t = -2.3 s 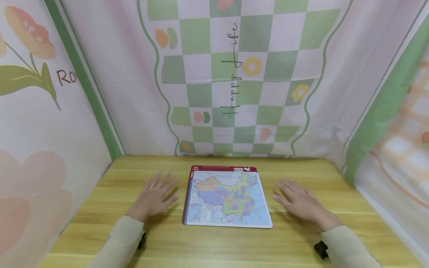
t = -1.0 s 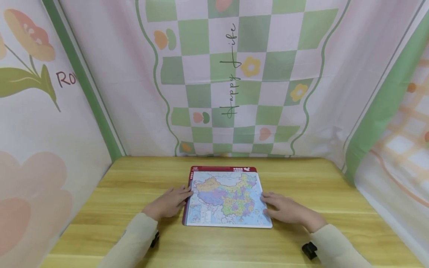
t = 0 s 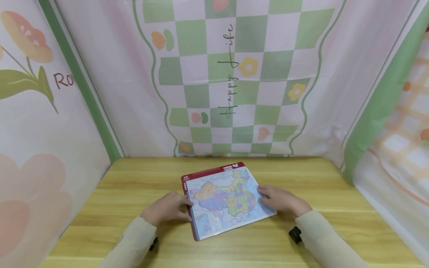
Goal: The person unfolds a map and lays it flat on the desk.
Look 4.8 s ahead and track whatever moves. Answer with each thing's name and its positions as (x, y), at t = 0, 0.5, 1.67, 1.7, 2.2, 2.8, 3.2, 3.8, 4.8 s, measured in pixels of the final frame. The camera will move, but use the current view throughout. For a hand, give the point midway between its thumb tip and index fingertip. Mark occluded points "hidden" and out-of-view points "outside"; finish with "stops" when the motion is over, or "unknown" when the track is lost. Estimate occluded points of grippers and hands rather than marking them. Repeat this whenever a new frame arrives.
left hand: (202, 213) (204, 216) (198, 196) (198, 195) (198, 193) (198, 195) (199, 201) (195, 207) (196, 212)
right hand: (267, 194) (263, 187) (273, 201) (273, 202) (277, 206) (276, 205) (275, 199) (272, 192) (266, 183)

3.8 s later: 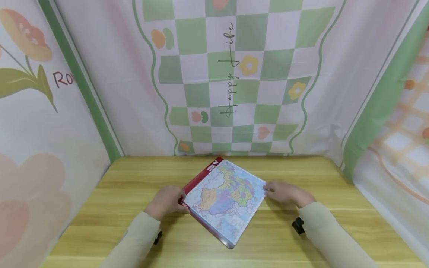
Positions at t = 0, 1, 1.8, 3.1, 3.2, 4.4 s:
left hand: (196, 206) (197, 211) (199, 196) (202, 188) (202, 189) (201, 197)
right hand: (273, 191) (266, 182) (265, 194) (264, 209) (264, 209) (264, 200)

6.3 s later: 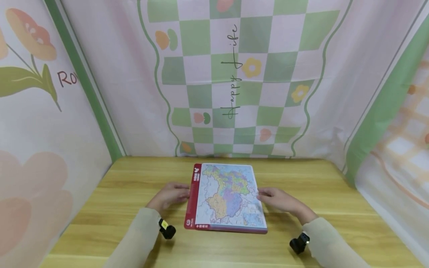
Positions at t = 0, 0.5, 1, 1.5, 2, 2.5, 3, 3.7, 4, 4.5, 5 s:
folding map with red border: (225, 197) (225, 197) (225, 196) (225, 195) (225, 193) (227, 191) (227, 190) (228, 189) (229, 190) (232, 190) (232, 192)
left hand: (199, 190) (200, 189) (199, 188) (199, 189) (196, 190) (192, 189) (185, 189) (176, 189) (171, 188) (162, 188) (155, 187)
right hand: (266, 192) (267, 191) (266, 189) (266, 186) (270, 185) (277, 183) (284, 180) (292, 181) (297, 182) (306, 183) (315, 186)

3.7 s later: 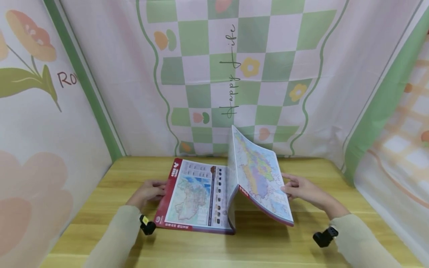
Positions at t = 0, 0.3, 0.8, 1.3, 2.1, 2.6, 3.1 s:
folding map with red border: (227, 188) (228, 188) (231, 189) (231, 190) (236, 194) (234, 196) (233, 198)
left hand: (175, 188) (170, 187) (162, 186) (154, 186) (150, 184) (143, 185) (144, 188)
right hand: (291, 180) (296, 181) (304, 182) (313, 185) (328, 194) (333, 195) (331, 198)

